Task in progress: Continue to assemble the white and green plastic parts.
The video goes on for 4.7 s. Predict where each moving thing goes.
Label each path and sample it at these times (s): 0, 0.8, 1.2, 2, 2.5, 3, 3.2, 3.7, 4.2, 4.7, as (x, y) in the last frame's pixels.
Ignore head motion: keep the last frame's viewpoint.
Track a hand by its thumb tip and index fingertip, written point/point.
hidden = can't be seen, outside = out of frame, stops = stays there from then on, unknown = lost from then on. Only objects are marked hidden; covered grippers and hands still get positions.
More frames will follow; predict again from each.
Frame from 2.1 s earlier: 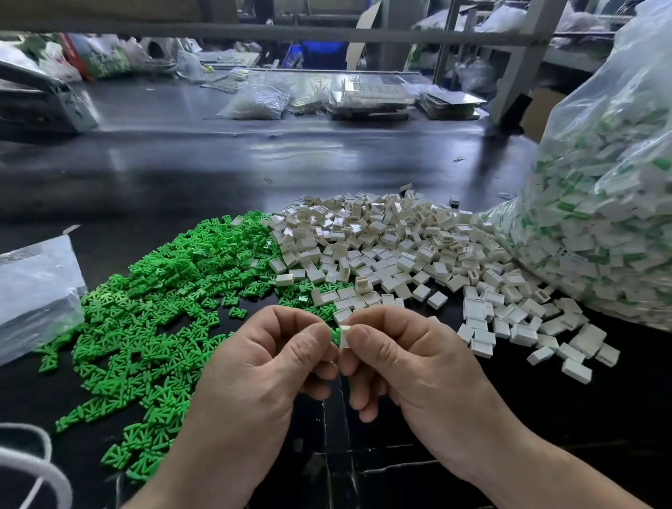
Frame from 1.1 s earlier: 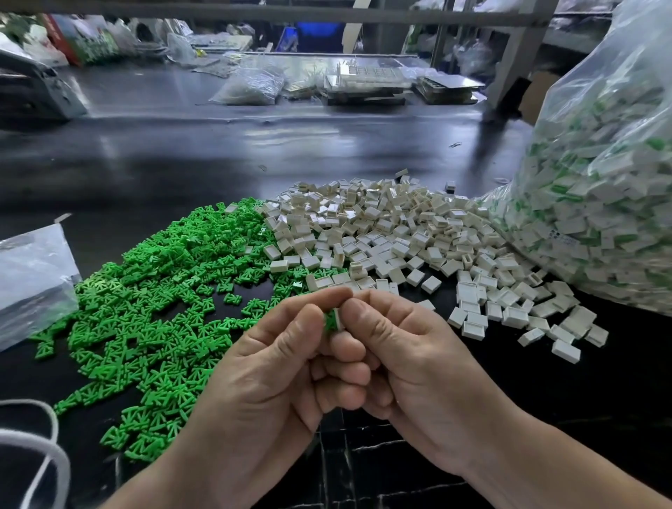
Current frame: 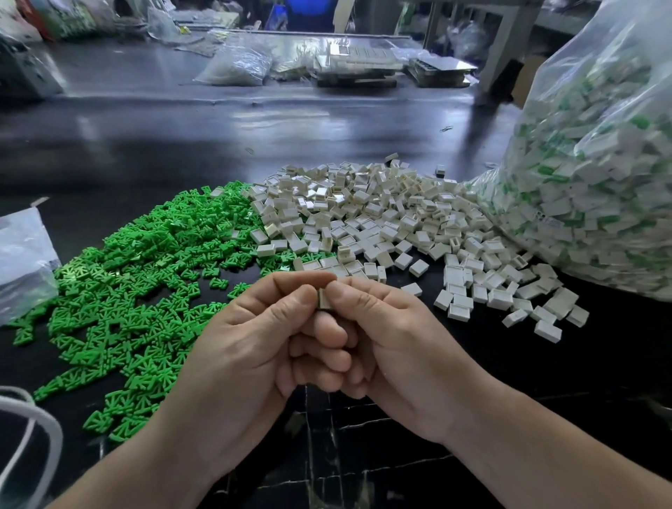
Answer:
white plastic housing: (324, 299) hidden hidden (386, 334) (376, 341) hidden hidden hidden hidden hidden
white plastic housing: hidden (355, 313) (358, 313) (349, 312) (334, 310) (322, 311) (323, 310) (321, 308) (319, 320) (317, 305)
green plastic clip: hidden hidden hidden hidden (303, 299) (312, 305) (312, 307) (311, 306) (311, 318) hidden
left hand: (317, 299)/(339, 285) (299, 350)/(287, 332) (295, 318)/(287, 327) (298, 310)/(310, 285) (307, 301)/(294, 293) (303, 306)/(304, 299) (304, 308)/(305, 302) (304, 293)/(325, 289) (318, 302)/(341, 305) (316, 299)/(343, 285)
right hand: (322, 287)/(321, 328) (334, 310)/(336, 295) (362, 295)/(343, 302) (343, 289)/(355, 317) (334, 300)/(337, 328) (326, 311)/(317, 319) (328, 310)/(320, 316) (327, 306)/(323, 325) (326, 321)/(320, 335) (322, 305)/(305, 321)

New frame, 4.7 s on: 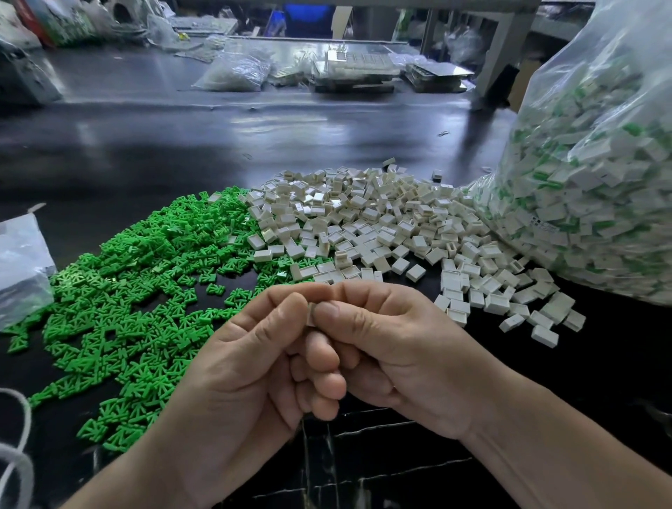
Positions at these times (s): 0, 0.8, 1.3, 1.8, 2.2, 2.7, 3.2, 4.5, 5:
white plastic housing: hidden (388, 310) hidden hidden hidden (370, 342) hidden hidden hidden
white plastic housing: (312, 313) (400, 289) hidden hidden hidden hidden hidden hidden hidden
white plastic housing: hidden (329, 316) (329, 316) (333, 322) (332, 320) (328, 307) (317, 318) (313, 314) hidden
green plastic clip: hidden hidden hidden (294, 322) (293, 311) (308, 309) (311, 315) hidden hidden
left hand: (310, 307)/(338, 292) (264, 291)/(286, 288) (301, 351)/(291, 339) (304, 337)/(297, 326) (302, 333)/(302, 300) (307, 323)/(306, 306) (307, 332)/(316, 314) (310, 302)/(339, 289) (312, 317)/(324, 303)
right hand: (317, 312)/(301, 328) (387, 282)/(382, 283) (321, 321)/(322, 304) (322, 320)/(322, 304) (331, 317)/(318, 307) (334, 303)/(319, 310) (321, 315)/(311, 327) (321, 312)/(302, 335) (311, 314)/(295, 336)

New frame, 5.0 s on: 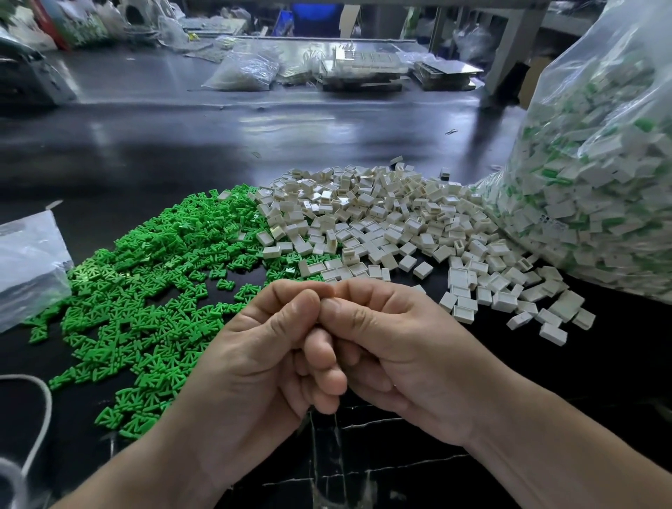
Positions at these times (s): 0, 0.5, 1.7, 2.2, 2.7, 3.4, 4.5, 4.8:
white plastic housing: hidden hidden hidden (354, 307) (354, 307) hidden (337, 314) (334, 317)
green plastic clip: hidden hidden hidden hidden hidden (304, 302) (326, 312) (321, 311)

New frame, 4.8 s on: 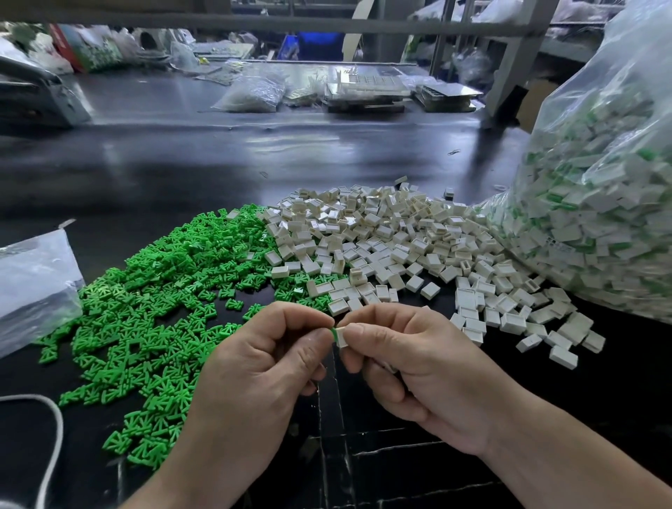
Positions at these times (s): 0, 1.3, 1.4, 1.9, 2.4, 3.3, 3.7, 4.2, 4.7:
white plastic housing: (341, 337) (332, 330) (336, 329) (360, 322) (382, 315) hidden hidden hidden hidden
white plastic housing: hidden hidden hidden hidden hidden (385, 316) (380, 321) (358, 338) (353, 325)
green plastic clip: hidden hidden hidden hidden hidden (327, 354) (332, 367) (328, 341) (335, 328)
left hand: (332, 347)/(339, 332) (332, 325)/(357, 314) (340, 340)/(357, 325) (346, 350)/(349, 336) (306, 314)/(317, 315) (321, 363)/(316, 361) (326, 375)/(319, 373) (322, 346)/(339, 338) (330, 340)/(340, 318)
right hand: (342, 335)/(337, 343) (338, 334)/(323, 354) (339, 341)/(335, 361) (334, 345)/(338, 366) (370, 320)/(376, 336) (372, 312)/(385, 293) (364, 321)/(385, 310) (355, 329)/(342, 329) (351, 341)/(335, 325)

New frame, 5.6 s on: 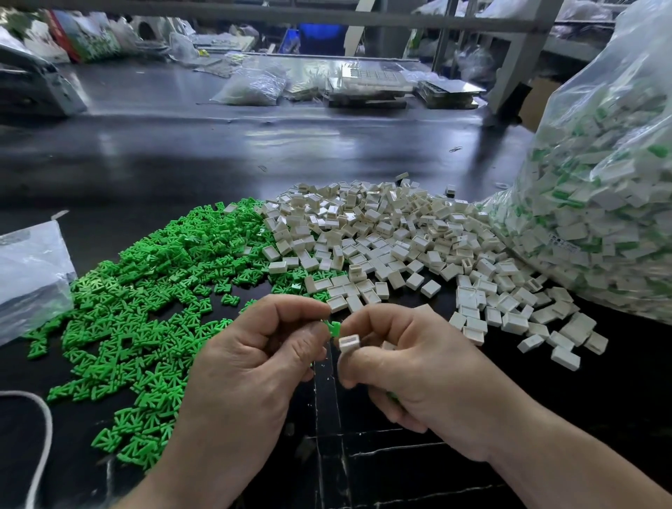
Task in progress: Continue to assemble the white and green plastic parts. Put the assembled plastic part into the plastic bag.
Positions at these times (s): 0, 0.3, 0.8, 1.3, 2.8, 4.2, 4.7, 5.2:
left hand: (325, 337)/(336, 313) (329, 339)/(337, 319) (331, 345)/(338, 322) (336, 330)/(343, 318) (346, 345)/(353, 320) (361, 374)/(363, 353) unknown
right hand: (336, 364)/(335, 360) (337, 335)/(329, 338) (339, 340)/(319, 348) (336, 334)/(333, 355) (331, 329)/(331, 369) (462, 236)/(468, 227) outside (591, 245)/(559, 234)

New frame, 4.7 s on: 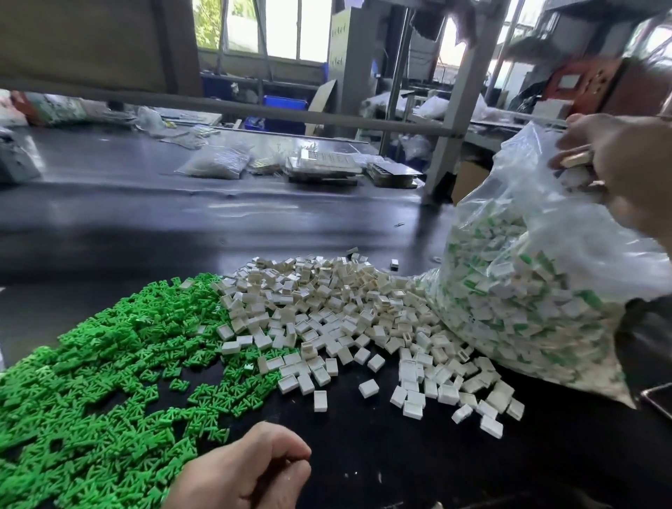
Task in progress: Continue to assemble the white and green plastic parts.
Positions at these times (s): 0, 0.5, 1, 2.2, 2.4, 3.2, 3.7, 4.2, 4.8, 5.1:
pile of green plastic clips: (116, 383) (116, 383) (116, 383) (136, 399) (141, 395) (127, 378) (124, 372) stops
pile of white plastic housings: (346, 320) (346, 320) (346, 320) (318, 341) (313, 344) (322, 335) stops
right hand: (543, 154)/(529, 175) (476, 342)/(457, 330) (425, 415)/(449, 360) (317, 466)/(344, 367) (298, 486)/(328, 370) (297, 424)/(321, 348) (326, 451)/(349, 426) (303, 403)/(299, 393) (293, 386)/(279, 378) (293, 396)/(282, 380)

